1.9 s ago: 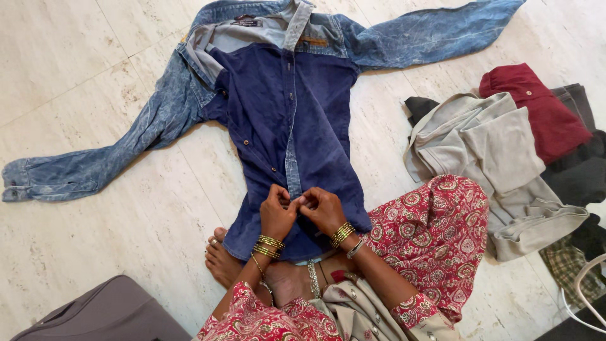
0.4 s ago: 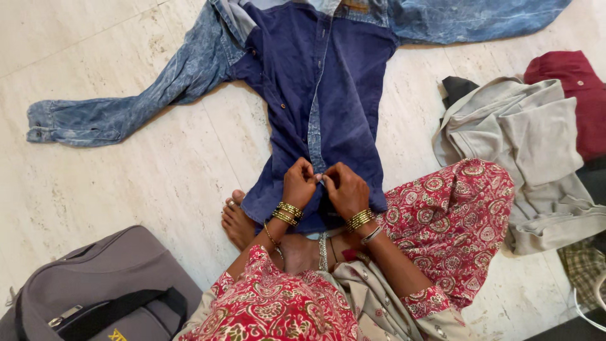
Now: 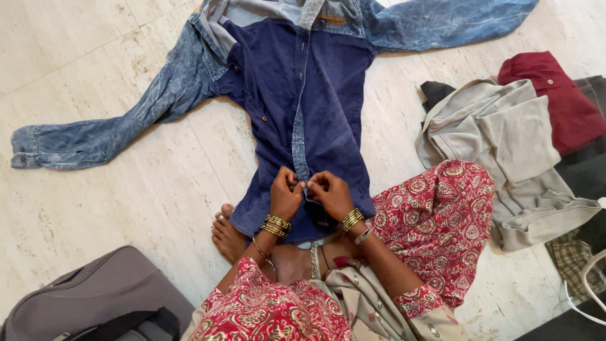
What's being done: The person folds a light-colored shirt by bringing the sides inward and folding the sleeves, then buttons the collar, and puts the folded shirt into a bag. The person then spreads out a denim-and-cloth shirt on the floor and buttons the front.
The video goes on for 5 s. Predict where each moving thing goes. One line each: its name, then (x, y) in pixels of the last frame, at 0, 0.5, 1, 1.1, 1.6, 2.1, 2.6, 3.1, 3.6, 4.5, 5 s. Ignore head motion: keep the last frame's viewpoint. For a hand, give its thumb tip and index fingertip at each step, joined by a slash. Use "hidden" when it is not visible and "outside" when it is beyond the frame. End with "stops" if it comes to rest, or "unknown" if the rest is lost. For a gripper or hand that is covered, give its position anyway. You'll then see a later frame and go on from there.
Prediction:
blue denim and navy cloth shirt: (298, 95) (299, 97) (302, 107) stops
left hand: (302, 182)/(291, 182) (304, 187)/(293, 191) (316, 201)/(310, 195) (307, 192)/(303, 188) (301, 164)/(294, 160) (295, 171)/(290, 169) (306, 160)/(304, 156) (302, 160)/(297, 158) (302, 161)/(300, 161) (298, 162)/(293, 159) (297, 161)/(288, 164)
right hand: (310, 183)/(313, 181) (311, 189)/(313, 189) (316, 168)/(321, 168) (307, 166)/(316, 163) (312, 173)/(321, 166) (323, 157)/(328, 154) (313, 161)/(314, 159) (312, 162)/(309, 159) (309, 164)/(309, 163) stops

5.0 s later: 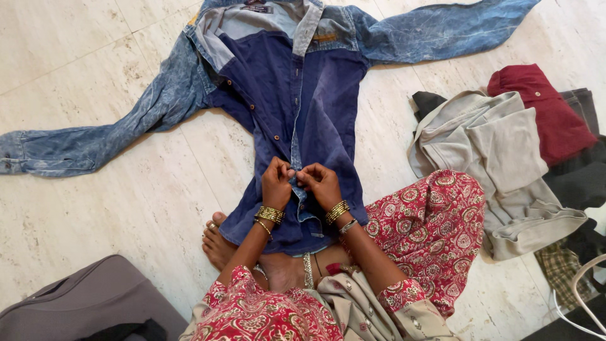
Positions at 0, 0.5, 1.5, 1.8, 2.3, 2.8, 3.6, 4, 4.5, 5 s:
blue denim and navy cloth shirt: (294, 117) (294, 119) (297, 131) (299, 133) (305, 133) (303, 133) (301, 135) (300, 135) stops
left hand: (291, 170)/(283, 172) (292, 174)/(287, 176) (298, 190)/(299, 183) (290, 160)/(288, 155) (296, 158)/(292, 157) stops
right hand: (299, 174)/(301, 175) (302, 174)/(301, 174) (304, 175)/(312, 180) (303, 154)/(313, 151) (307, 158)/(315, 155) (305, 163)/(309, 158) (301, 165)/(304, 160) stops

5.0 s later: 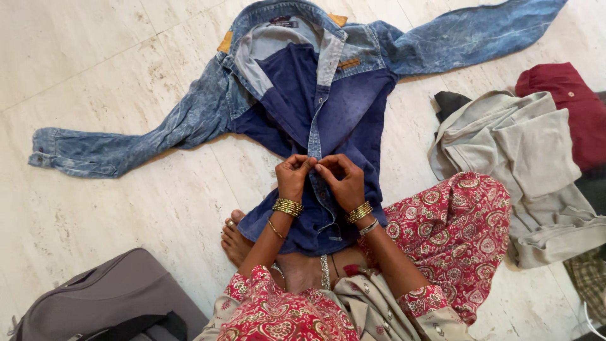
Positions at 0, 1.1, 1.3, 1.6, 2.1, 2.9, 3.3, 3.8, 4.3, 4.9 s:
blue denim and navy cloth shirt: (315, 135) (317, 137) (317, 139) (330, 147) (327, 155) (326, 142) (326, 143) (325, 144) stops
left hand: (315, 159)/(312, 159) (315, 166)/(314, 166) (318, 170)/(317, 169) (335, 194)/(331, 191) (319, 156)/(313, 160) (323, 160)/(320, 156) (322, 158)/(319, 156) (323, 161)/(320, 161) (321, 162)/(318, 161) (312, 160)/(312, 155)
right hand: (318, 167)/(322, 163) (325, 166)/(325, 163) (331, 165)/(325, 166) (343, 148)/(347, 149) (345, 158)/(346, 151) (329, 163)/(335, 157) (327, 163)/(333, 159) (330, 160)/(333, 157) (325, 164)/(329, 158) (321, 165)/(324, 159)

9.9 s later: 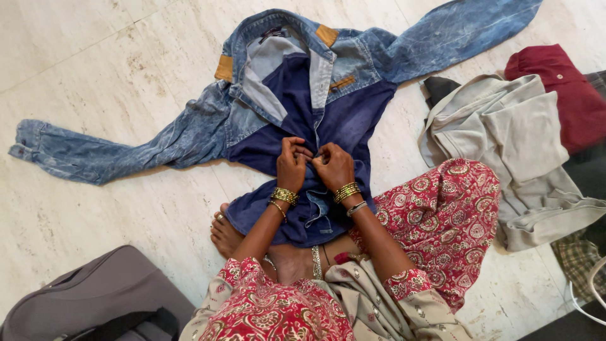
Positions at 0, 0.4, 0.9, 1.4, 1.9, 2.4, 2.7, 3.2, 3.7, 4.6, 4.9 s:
left hand: (301, 155)/(300, 142) (297, 145)/(286, 135) (304, 144)/(292, 137) (302, 142)/(299, 143) (303, 145)/(301, 143) (304, 144)/(302, 142) (303, 143)/(301, 141) (300, 145)/(300, 144) (309, 146)/(304, 146) (306, 146)/(303, 137) (304, 145)/(301, 133)
right hand: (316, 158)/(322, 153) (331, 165)/(335, 166) (326, 134)/(332, 129) (328, 137)/(334, 132) (317, 149)/(321, 143) (320, 145)/(319, 140) (316, 147)/(315, 140) (313, 147)/(312, 145) (310, 151)/(315, 146) stops

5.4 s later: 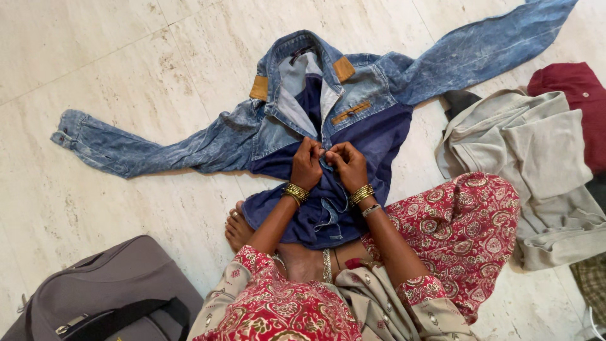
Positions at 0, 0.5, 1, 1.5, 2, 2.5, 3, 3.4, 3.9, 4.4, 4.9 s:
blue denim and navy cloth shirt: (324, 150) (327, 151) (323, 148) (327, 146) (329, 154) (329, 161) (324, 163) stops
left hand: (317, 146)/(315, 148) (321, 148)/(318, 153) (303, 138)/(298, 141) (304, 117)/(300, 118) (309, 139)/(303, 141) (313, 140)/(307, 144) (315, 142)/(310, 144) (318, 145)/(313, 148) stops
right hand: (328, 153)/(330, 152) (334, 149)/(333, 150) (336, 123)/(337, 128) (333, 118)/(333, 124) (348, 127)/(348, 122) (346, 141)/(341, 136) (329, 145)/(333, 145) (325, 148)/(329, 144) (325, 148)/(328, 144) (329, 147)/(332, 147) (322, 150)/(327, 148)

